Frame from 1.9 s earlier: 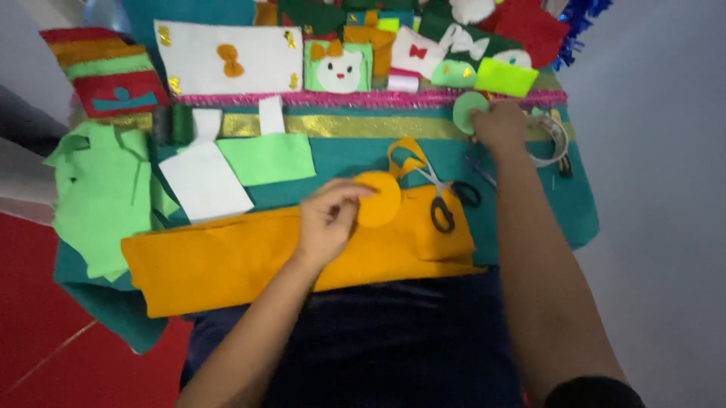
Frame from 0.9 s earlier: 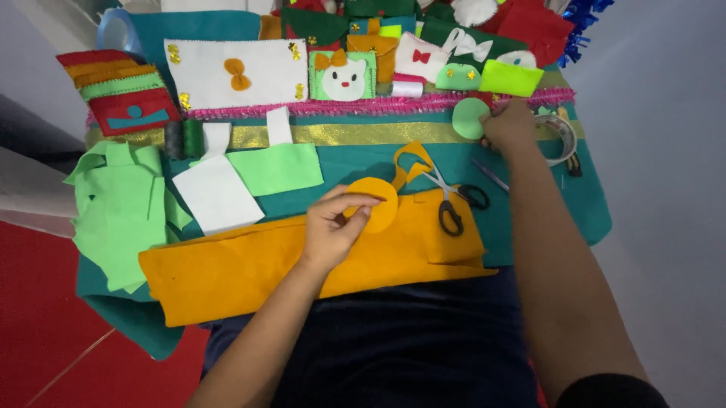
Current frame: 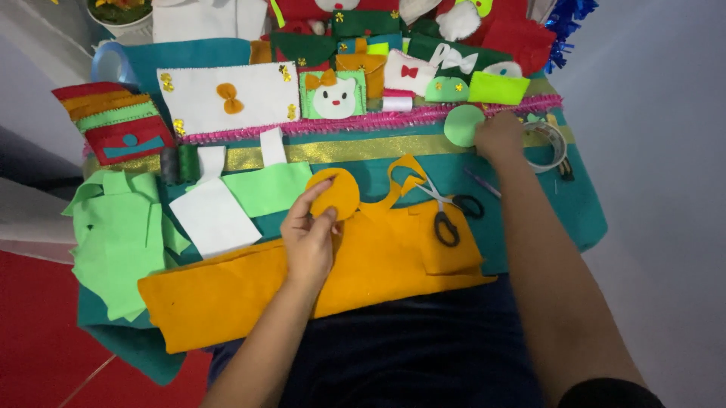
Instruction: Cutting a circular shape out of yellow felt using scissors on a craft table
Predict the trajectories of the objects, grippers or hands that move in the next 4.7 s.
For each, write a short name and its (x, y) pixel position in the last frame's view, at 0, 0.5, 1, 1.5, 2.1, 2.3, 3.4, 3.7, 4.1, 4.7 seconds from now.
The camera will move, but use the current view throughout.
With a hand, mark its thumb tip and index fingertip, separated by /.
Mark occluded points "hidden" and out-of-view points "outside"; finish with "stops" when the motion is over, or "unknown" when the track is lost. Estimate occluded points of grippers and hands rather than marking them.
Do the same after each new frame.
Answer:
yellow felt circle: (334, 195) (346, 167) (344, 157) (364, 157) (362, 156) (362, 149) (364, 158) (366, 161) hidden hidden
light green felt circle: (464, 126) (404, 131) (397, 145) (361, 159) (358, 161) (355, 159) (361, 164) (365, 161) stops
left hand: (334, 210)/(327, 182) (339, 168)/(341, 149) (345, 167)/(346, 136) (338, 146)/(362, 150) (350, 158)/(360, 152) (352, 157)/(354, 141) (341, 152)/(346, 148) (345, 155)/(350, 149) (351, 158)/(337, 122) (343, 166)/(349, 144)
right hand: (479, 128)/(485, 134) (452, 128)/(437, 134) (408, 144)/(407, 135) (368, 153)/(374, 150) (372, 152)/(370, 151) (368, 157)/(371, 150) (374, 150)/(371, 142) (380, 150)/(380, 144) (378, 149)/(386, 141) (391, 142)/(373, 150)

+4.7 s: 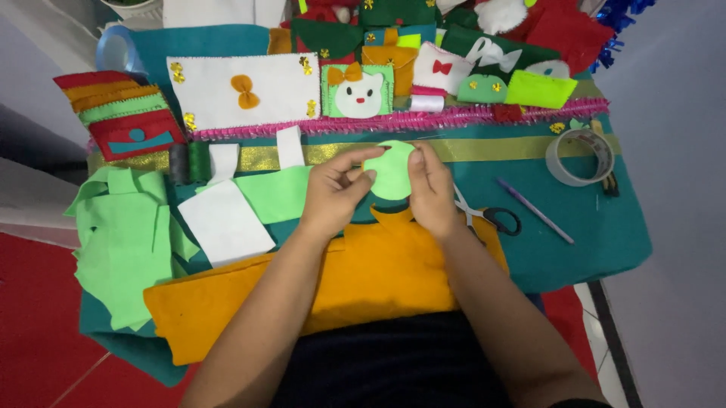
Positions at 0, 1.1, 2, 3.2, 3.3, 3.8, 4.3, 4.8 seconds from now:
light green felt circle: (391, 170) (379, 162) (384, 173) (381, 171) (380, 167) (374, 160) (382, 174) (389, 192)
left hand: (366, 175)/(375, 151) (368, 180)/(373, 148) (375, 171)/(392, 156) (369, 175)/(379, 154) (370, 176)/(377, 151) (377, 173)/(370, 140) (382, 176)/(390, 155) (387, 193)/(401, 180)
right hand: (422, 152)/(400, 158) (400, 155)/(401, 162) (406, 148)/(400, 160) (408, 158)/(395, 158) (434, 153)/(407, 148) (402, 154)/(395, 174) (398, 162)/(405, 192) (537, 114)/(526, 118)

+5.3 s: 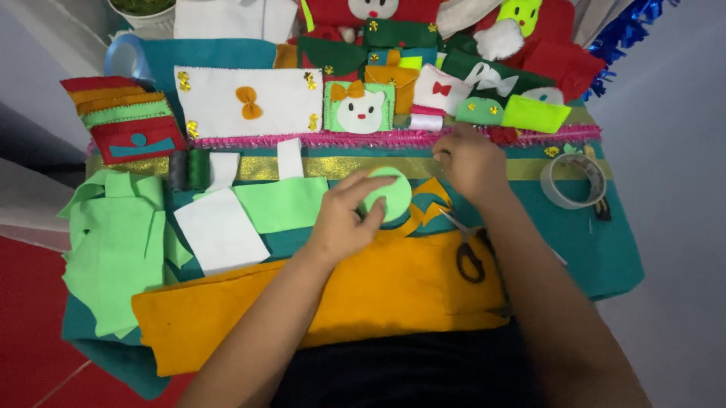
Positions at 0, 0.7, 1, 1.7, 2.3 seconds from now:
light green felt circle: (385, 194) (371, 172) (396, 204) (389, 184) (390, 184)
curved yellow felt scrap: (422, 207) (410, 220) (474, 191) (589, 242) (606, 246)
black-handled scissors: (468, 237) (468, 237) (468, 237) (468, 237) (483, 250)
left hand: (381, 204)/(397, 183) (370, 180)/(363, 157) (392, 211)/(398, 192) (377, 196)/(385, 175) (426, 267)/(423, 229)
right hand: (440, 153)/(437, 151) (416, 232)/(408, 219) (499, 196)/(505, 186) (622, 240)/(629, 240) (485, 268)/(507, 258)

